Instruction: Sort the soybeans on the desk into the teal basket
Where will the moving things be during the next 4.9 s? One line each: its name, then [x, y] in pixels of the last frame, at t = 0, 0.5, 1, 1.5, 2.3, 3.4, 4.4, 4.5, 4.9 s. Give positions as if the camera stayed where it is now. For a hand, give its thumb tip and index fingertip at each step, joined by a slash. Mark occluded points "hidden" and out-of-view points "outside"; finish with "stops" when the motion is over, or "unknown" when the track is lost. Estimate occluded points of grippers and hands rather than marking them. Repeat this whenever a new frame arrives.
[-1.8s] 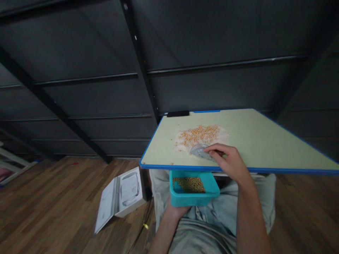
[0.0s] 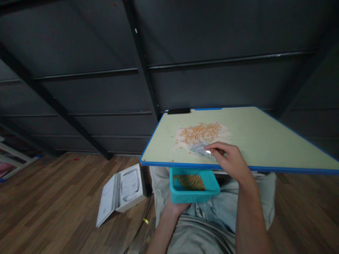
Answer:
left hand: [184, 181]/[189, 171] [184, 179]/[189, 169] [185, 180]/[188, 168] [183, 180]/[188, 170] [183, 182]/[186, 170] [186, 181]/[189, 178] [183, 178]/[189, 172] stops

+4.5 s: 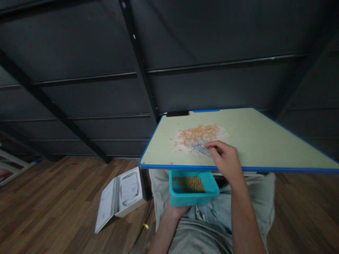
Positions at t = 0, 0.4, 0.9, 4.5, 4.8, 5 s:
clear plastic protractor: [201, 148] [199, 153] [194, 160] [186, 156] stops
right hand: [211, 148]/[204, 148] [208, 151]/[201, 154] [205, 158]/[199, 162] [196, 155]/[188, 156] stops

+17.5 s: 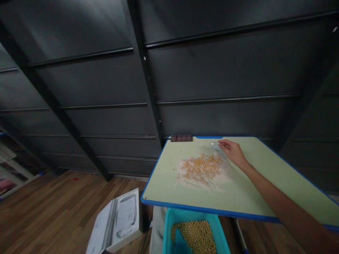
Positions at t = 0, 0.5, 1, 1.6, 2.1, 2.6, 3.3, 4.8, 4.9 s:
clear plastic protractor: [218, 147] [219, 150] [204, 151] [202, 158] [202, 158] [199, 161] [195, 170] [193, 181] [195, 176]
right hand: [220, 145]/[217, 143] [219, 146]/[216, 145] [206, 149]/[202, 147] [204, 153]/[199, 152] [203, 154]/[198, 153] [202, 157]/[197, 157] [196, 166]/[191, 166] [193, 177]/[187, 177] [194, 174]/[188, 174]

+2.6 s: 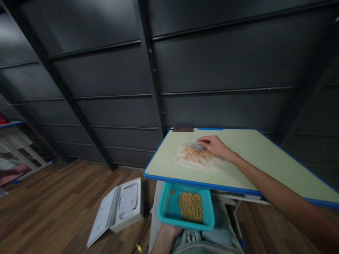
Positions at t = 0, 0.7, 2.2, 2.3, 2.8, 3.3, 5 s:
clear plastic protractor: [198, 147] [193, 153] [191, 161] [193, 157] [192, 155] [190, 160] [189, 164]
right hand: [201, 143]/[196, 143] [195, 149]/[190, 150] [191, 158]/[185, 158] [192, 155]/[186, 156] [192, 152]/[186, 151] [191, 156]/[183, 155] [189, 158]/[183, 158]

